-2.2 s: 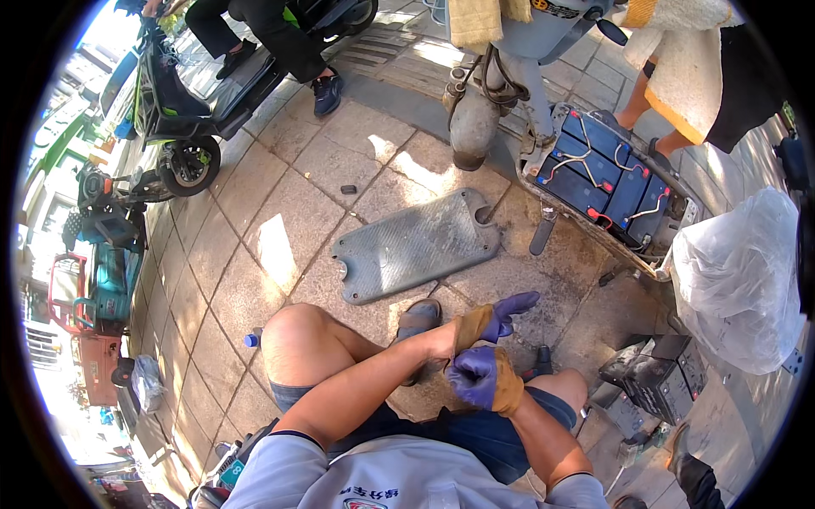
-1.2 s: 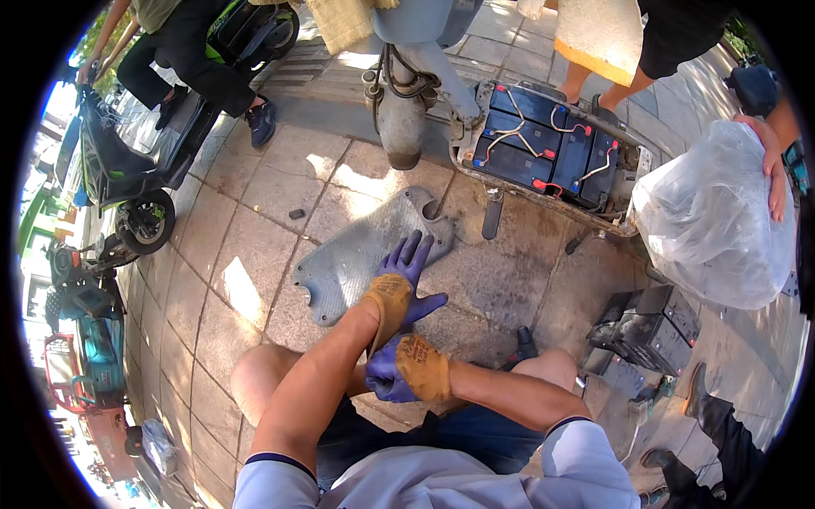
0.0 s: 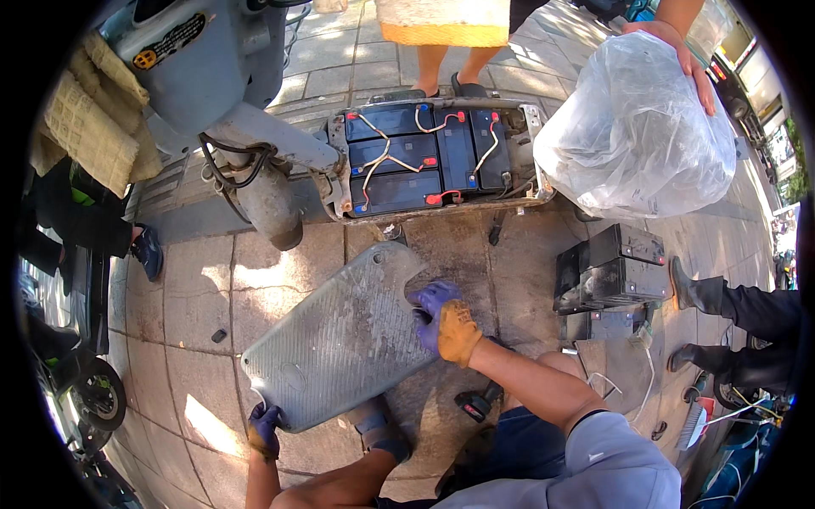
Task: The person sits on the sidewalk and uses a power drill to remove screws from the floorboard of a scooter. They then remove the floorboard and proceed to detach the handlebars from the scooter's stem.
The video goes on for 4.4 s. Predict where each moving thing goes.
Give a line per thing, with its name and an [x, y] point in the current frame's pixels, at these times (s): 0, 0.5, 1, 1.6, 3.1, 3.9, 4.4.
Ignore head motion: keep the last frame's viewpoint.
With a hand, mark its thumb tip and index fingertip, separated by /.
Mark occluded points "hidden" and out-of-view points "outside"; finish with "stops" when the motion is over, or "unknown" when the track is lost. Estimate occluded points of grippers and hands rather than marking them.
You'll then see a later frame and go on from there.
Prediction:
gray ribbed scooter floorboard: [349, 338] [433, 271] [453, 247] [445, 241] [436, 175] stops
left hand: [276, 412]/[275, 406] [301, 313]/[300, 298] [335, 254]/[336, 244] [330, 232]/[331, 221] [298, 175]/[296, 164] [283, 173]/[280, 158] [287, 167]/[284, 150]
right hand: [417, 312]/[413, 301] [554, 276]/[556, 264] [568, 285]/[569, 275] [561, 285]/[565, 282] [552, 209]/[551, 200] [543, 217]/[544, 222] [560, 228]/[554, 228]

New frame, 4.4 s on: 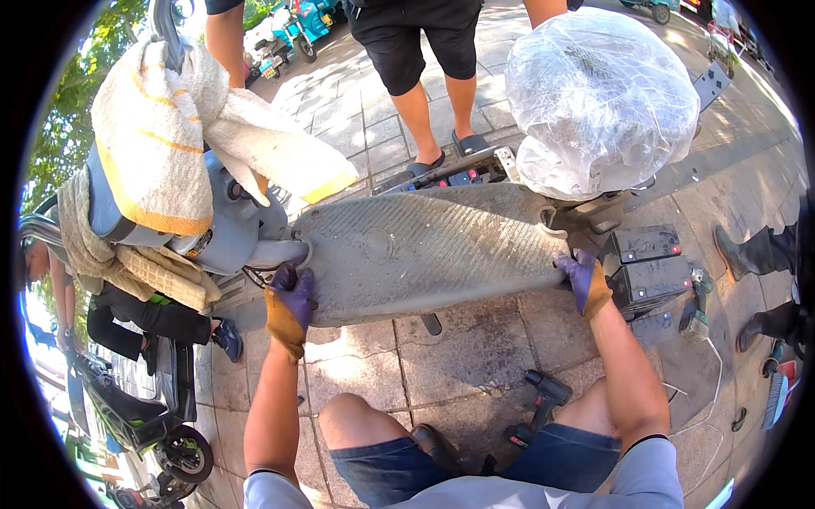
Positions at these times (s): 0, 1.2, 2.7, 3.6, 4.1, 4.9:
gray ribbed scooter floorboard: [427, 252] [426, 227] [448, 222] [440, 220] [450, 222] [419, 227]
left hand: [310, 271]/[307, 258] [282, 251]/[285, 234] [359, 275]/[344, 264] [436, 265]/[418, 234] [435, 291]/[429, 259] [432, 287]/[424, 262]
right hand: [558, 256]/[557, 258] [532, 230]/[528, 225] [549, 214]/[561, 204] [494, 237]/[496, 206] [370, 217]/[363, 192] [415, 242]/[405, 217]

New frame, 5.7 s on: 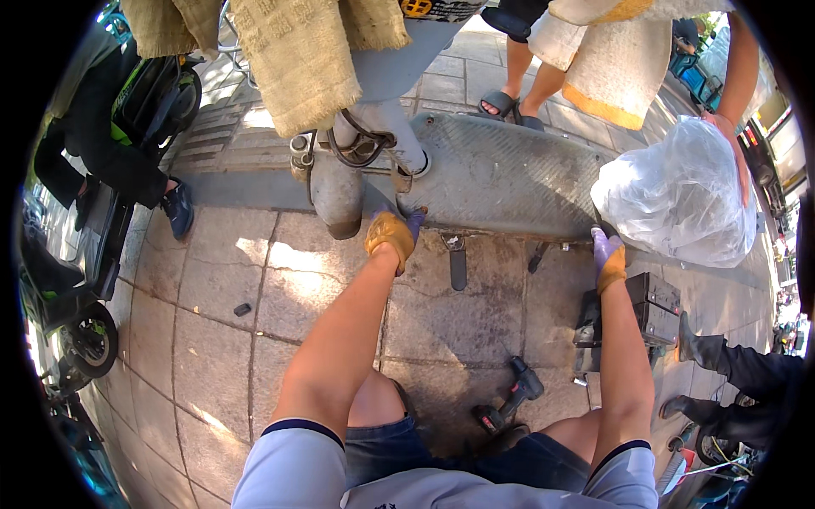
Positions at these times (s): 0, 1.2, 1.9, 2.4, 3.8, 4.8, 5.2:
left hand: [424, 212]/[396, 212] [394, 167]/[394, 160] [392, 169]/[397, 164] [389, 168]/[393, 162] [381, 177]/[384, 170] [384, 167]/[387, 163] [375, 173]/[381, 168]
right hand: [595, 228]/[604, 233] [448, 240]/[448, 191] [451, 225]/[436, 196] [450, 228]/[435, 199] [419, 188]/[420, 157] [426, 208]/[428, 160] [413, 205]/[420, 160]

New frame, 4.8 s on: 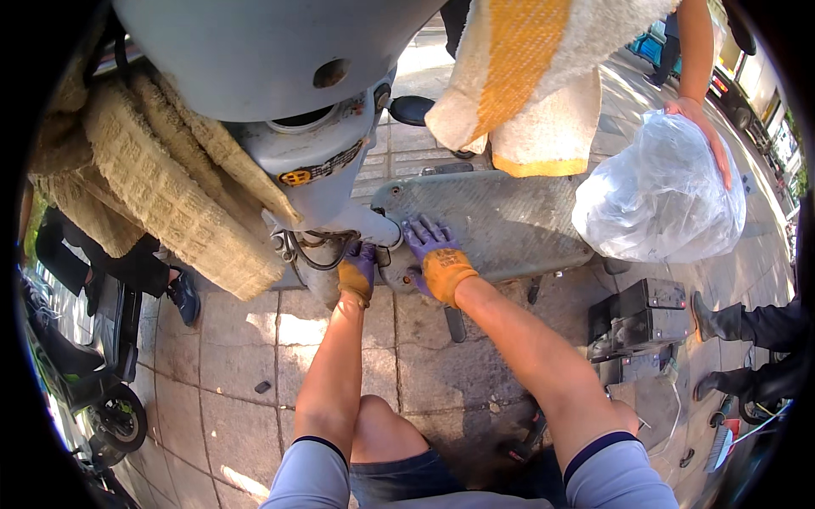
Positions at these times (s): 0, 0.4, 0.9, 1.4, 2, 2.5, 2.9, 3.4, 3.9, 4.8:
gray ribbed scooter floorboard: [481, 229] [488, 221] [496, 227] [481, 222] [481, 228] [482, 229] [458, 235] [451, 250] [461, 245] [461, 249]
left hand: [372, 238]/[375, 233] [365, 245]/[370, 239] [363, 241]/[368, 236] [361, 252]/[367, 246] [377, 239]/[375, 232] [393, 243]/[386, 228] [400, 247]/[388, 226] [397, 245]/[389, 229] [402, 260]/[393, 249] [409, 263]/[398, 251]
right hand: [418, 272]/[411, 226] [405, 271]/[404, 227] [587, 263]/[593, 256] [628, 211]/[631, 183] [500, 260]/[511, 234] [436, 254]/[441, 216] [417, 248]/[420, 233] [423, 248]/[425, 232] [411, 275]/[412, 236] [428, 249]/[428, 232]

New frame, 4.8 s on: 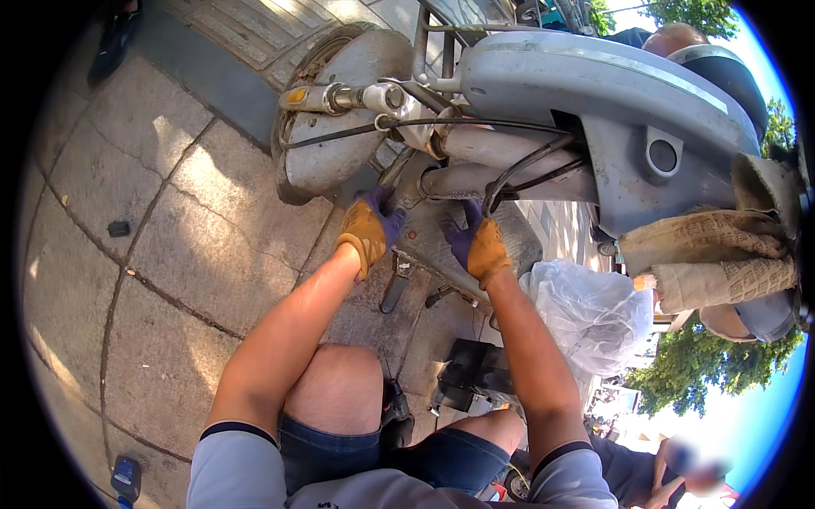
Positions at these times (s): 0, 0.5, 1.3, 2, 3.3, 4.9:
left hand: [404, 211]/[395, 187] [409, 213]/[408, 178] [420, 213]/[418, 166] [419, 213]/[403, 161] [414, 213]/[397, 166] [429, 222]/[413, 188]
right hand: [447, 222]/[453, 205] [445, 218]/[453, 202] [450, 219]/[459, 202] [551, 174]/[561, 163] [523, 174]/[534, 166] [450, 228]/[466, 222]

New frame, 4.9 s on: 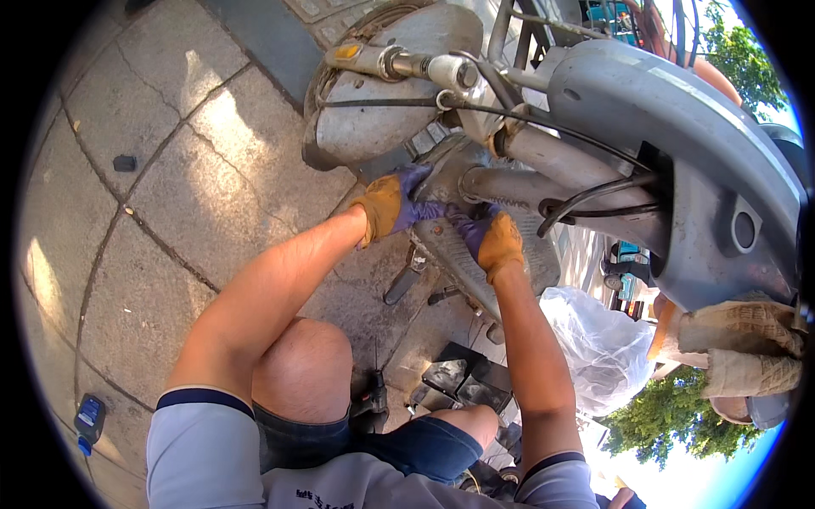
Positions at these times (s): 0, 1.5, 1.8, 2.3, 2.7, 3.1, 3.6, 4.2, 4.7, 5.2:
gray ribbed scooter floorboard: [484, 248] [485, 239] [492, 237] [491, 237] [492, 232] [494, 229] [497, 229] [492, 200] [472, 249] [474, 253]
cordless power drill: [372, 401] [370, 390] [371, 391] [510, 398] [537, 361] [537, 355] [539, 360] [566, 318] [569, 318] [569, 311]
left hand: [444, 210]/[431, 171] [421, 187]/[410, 157] [431, 184]/[416, 159] [428, 185]/[410, 158] [430, 188]/[408, 157] [429, 188]/[407, 159] [427, 187]/[408, 158] [426, 190]/[408, 162] [425, 187]/[407, 160] [433, 193]/[417, 165]
right hand: [463, 220]/[481, 217] [348, 387]/[339, 392] [360, 380]/[352, 381] [498, 384]/[493, 378] [509, 338]/[508, 320] [506, 332]/[507, 315] [511, 331]/[520, 307] [530, 302]/[533, 282] [530, 297]/[536, 273] [531, 291]/[535, 271]

